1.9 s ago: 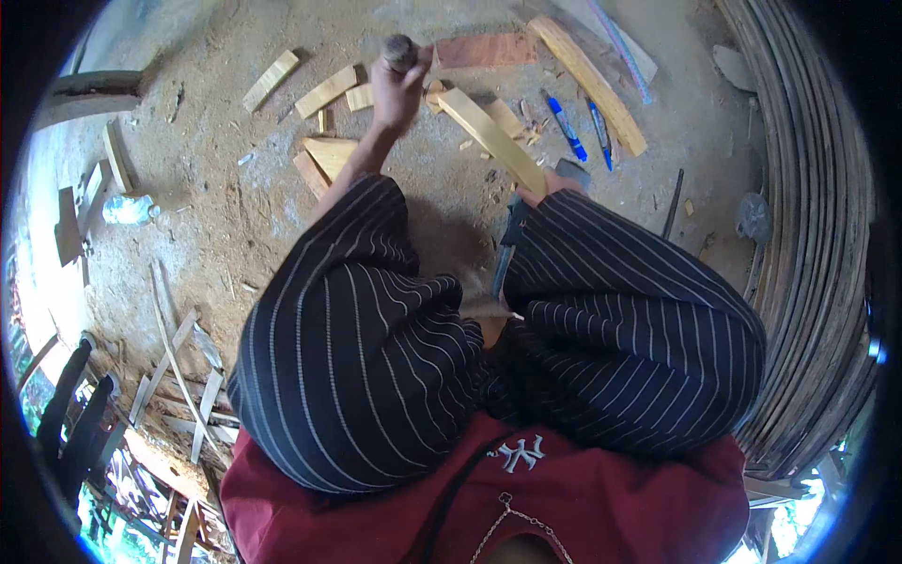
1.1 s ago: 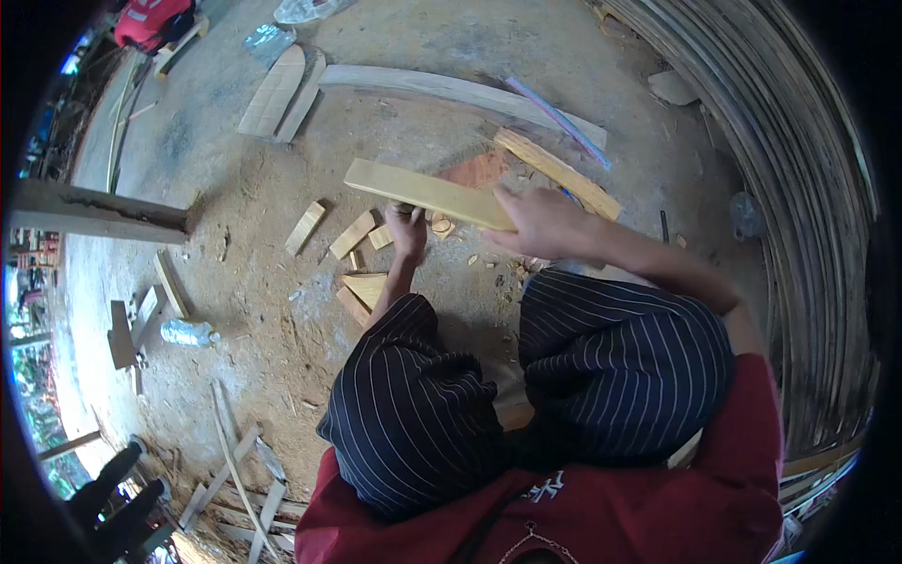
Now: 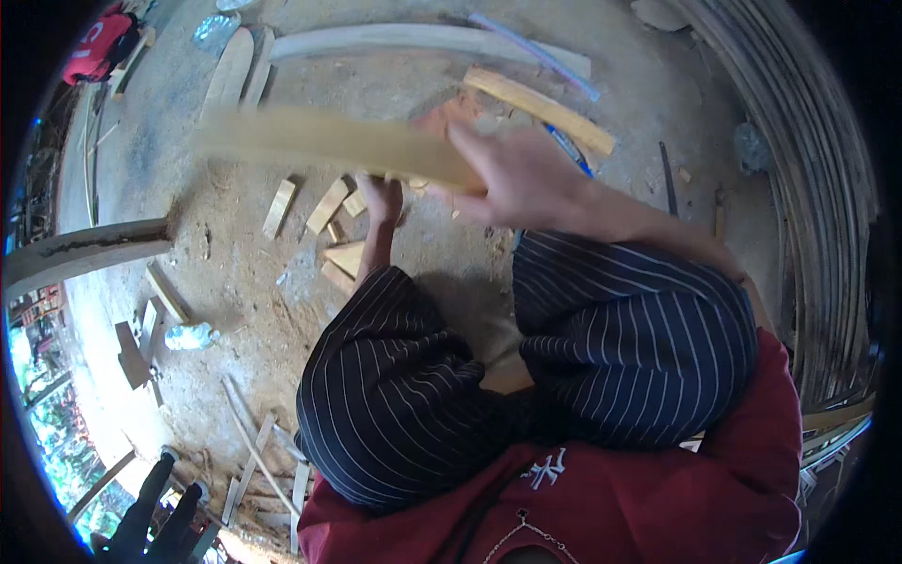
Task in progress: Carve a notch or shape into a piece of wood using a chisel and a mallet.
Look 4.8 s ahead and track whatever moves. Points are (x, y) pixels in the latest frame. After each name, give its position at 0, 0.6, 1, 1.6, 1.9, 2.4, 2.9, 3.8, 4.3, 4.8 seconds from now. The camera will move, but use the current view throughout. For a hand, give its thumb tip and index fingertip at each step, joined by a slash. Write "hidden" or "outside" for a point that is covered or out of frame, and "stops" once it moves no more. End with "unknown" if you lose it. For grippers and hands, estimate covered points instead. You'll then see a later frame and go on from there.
chisel with dark wooden handle: (368, 163) (367, 165) (368, 171) (359, 168) (346, 172) (358, 161) (365, 158) (355, 190) (356, 198) (374, 202)
long pale wooden stick (mallet): (352, 144) (357, 125) (357, 139) (416, 99) (495, 188) (485, 195) (484, 198) (496, 196) (496, 195) (483, 172)
left hand: (392, 158)/(391, 157) (390, 155)/(387, 161) (390, 156)/(386, 156) (370, 149)/(370, 160) (344, 153)/(349, 161) (374, 142)/(376, 156) (384, 143)/(383, 157) (363, 169)/(367, 180) (363, 176)/(367, 188) (378, 181)/(380, 193)
right hand: (451, 192)/(458, 146) (462, 190)/(471, 147) (457, 198)/(469, 160) (485, 175)/(500, 148) (546, 220)/(557, 194) (533, 225)/(546, 200) (534, 225)/(547, 205) (546, 221)/(557, 199) (547, 219)/(561, 200) (533, 201)/(547, 177)

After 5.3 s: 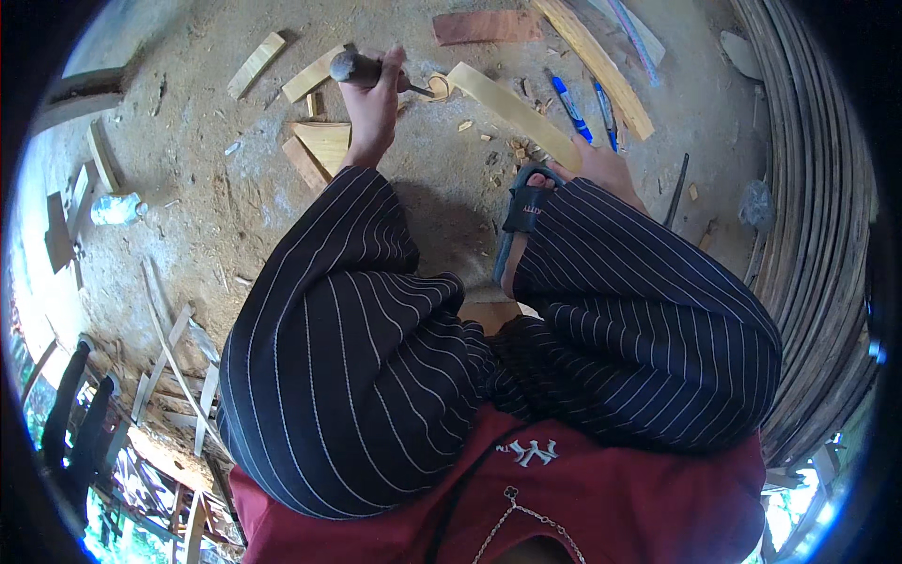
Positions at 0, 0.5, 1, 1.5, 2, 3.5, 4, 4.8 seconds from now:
chisel with dark wooden handle: (374, 75) (391, 64) (406, 59) (398, 61) (378, 65) (415, 45) (427, 41) (430, 37)
long pale wooden stick (mallet): (517, 114) (516, 117) (521, 117) (525, 131) (527, 103) (515, 131) (513, 129) (506, 130)
left hand: (397, 51)/(395, 64) (423, 55)/(416, 58) (439, 48)/(428, 55) (427, 48)/(417, 57) (407, 47)/(402, 54) (450, 41)/(442, 49) (464, 42)/(457, 46) (486, 50)/(479, 47)
right hand: (554, 166)/(576, 150) (548, 170)/(570, 158) (551, 170)/(574, 159) (562, 179)/(582, 163) (570, 158)/(588, 140) (556, 183)/(582, 164) (557, 182)/(581, 166) (561, 185)/(588, 170)

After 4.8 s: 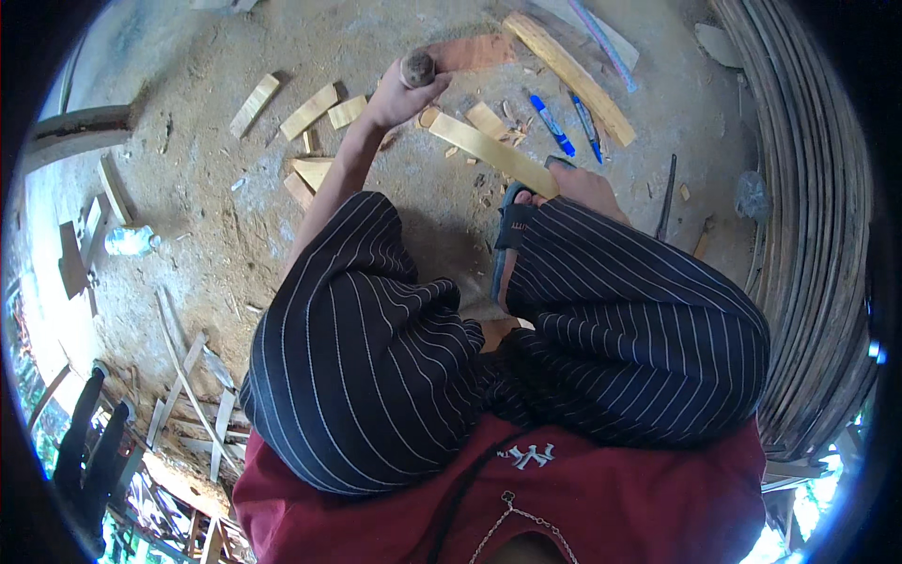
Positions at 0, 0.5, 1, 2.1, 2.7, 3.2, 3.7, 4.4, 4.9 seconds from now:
chisel with dark wooden handle: (417, 70) (440, 78) (437, 76) (434, 72) (388, 87) (367, 97) (384, 85) (413, 74) (422, 71)
long pale wooden stick (mallet): (496, 154) (668, 29) (502, 80) (660, 3) (527, 160) (487, 161) (512, 155) (507, 160) (503, 164)
left hand: (469, 79)/(464, 76) (473, 84)/(455, 92) (466, 78)/(459, 73) (461, 80)/(451, 85) (415, 78)/(410, 91) (400, 82)/(394, 96) (412, 75)/(408, 91) (443, 76)/(432, 86) (449, 79)/(441, 81)
right hand: (551, 202)/(578, 185) (633, 147)/(647, 119) (576, 153)/(595, 110) (623, 129)/(639, 83) (576, 209)/(593, 187) (544, 207)/(553, 187) (565, 197)/(573, 176) (559, 204)/(574, 183) (552, 206)/(567, 184)

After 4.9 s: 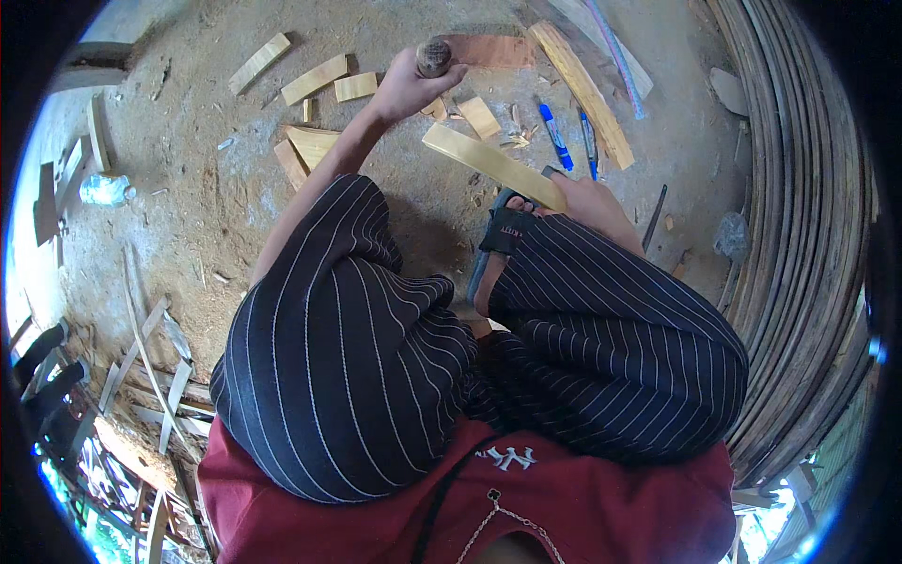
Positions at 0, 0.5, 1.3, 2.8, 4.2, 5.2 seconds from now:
chisel with dark wooden handle: (434, 58) (435, 61) (442, 57) (437, 41) (449, 47) (451, 57)
long pale wooden stick (mallet): (496, 164) (490, 163) (496, 164) (545, 115) (502, 152) (495, 152)
right hand: (540, 212)/(556, 192) (535, 211)/(553, 190) (538, 213)/(558, 194) (575, 180)/(594, 166) (538, 203)/(556, 189) (535, 203)/(551, 186)

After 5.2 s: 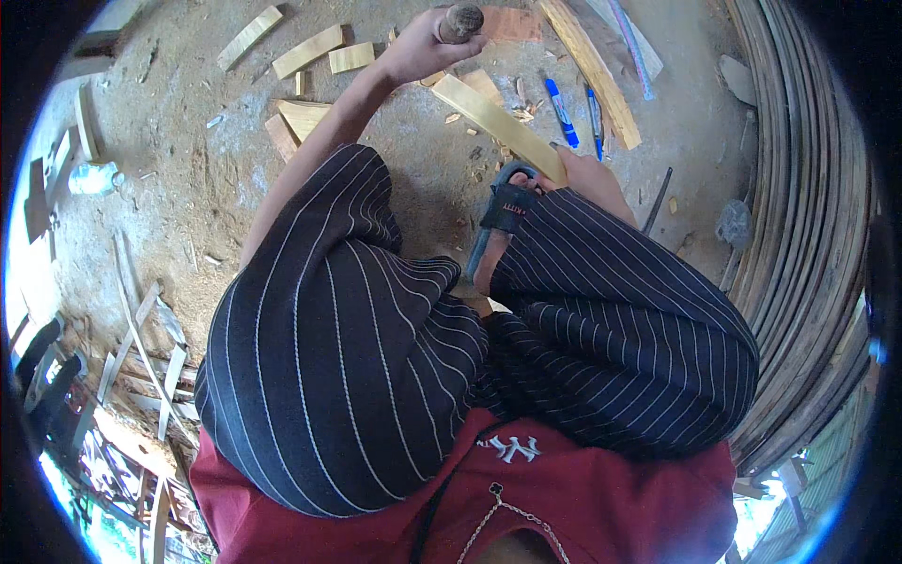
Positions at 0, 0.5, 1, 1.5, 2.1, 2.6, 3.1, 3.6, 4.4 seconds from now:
chisel with dark wooden handle: (459, 25) (431, 24) (441, 38) (444, 38) (453, 36) (434, 33) (438, 40) (441, 48) (449, 42)
long pale wooden stick (mallet): (502, 125) (504, 123) (499, 128) (668, 44) (529, 33) outside (495, 35) (511, 49) (609, 9)
left hand: (484, 46)/(478, 38) (469, 41)/(458, 41) (471, 52)/(456, 51) (474, 49)/(461, 49) (481, 51)/(466, 53) (474, 52)/(473, 49) (474, 49)/(468, 48) (484, 53)/(474, 55) (472, 64)/(465, 60)
right hand: (543, 179)/(560, 163) (544, 178)/(561, 165) (534, 181)/(556, 169) (639, 135)/(651, 106) (584, 133)/(611, 94) (583, 138)/(611, 100) (562, 153)/(590, 110) (577, 140)/(602, 104) (608, 148)/(630, 106)

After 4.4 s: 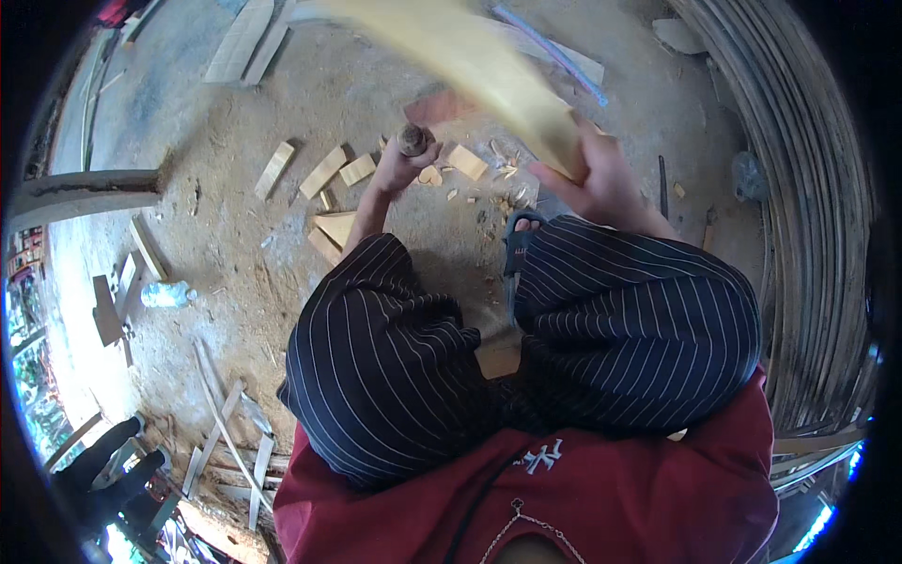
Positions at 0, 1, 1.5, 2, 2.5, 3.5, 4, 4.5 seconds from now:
chisel with dark wooden handle: (411, 141) (421, 143) (417, 156) (423, 151) (428, 147) (397, 135) (403, 128) (341, 146)
long pale wooden stick (mallet): (479, 68) (458, 115) (522, 83) (449, 145) (466, 137) (517, 159) (478, 198) (475, 198)
left hand: (435, 150)/(429, 150) (445, 154)/(437, 152) (444, 163)/(440, 155) (444, 159)/(437, 152) (447, 157)/(440, 154) (423, 145)/(424, 147) (425, 138)/(418, 150) (358, 130)/(357, 140)
right hand: (530, 171)/(541, 129) (530, 198)/(537, 154) (549, 188)/(555, 137) (524, 191)/(541, 151) (540, 184)/(551, 147) (575, 203)/(576, 177) (517, 231)/(536, 209) (519, 231)/(538, 213)

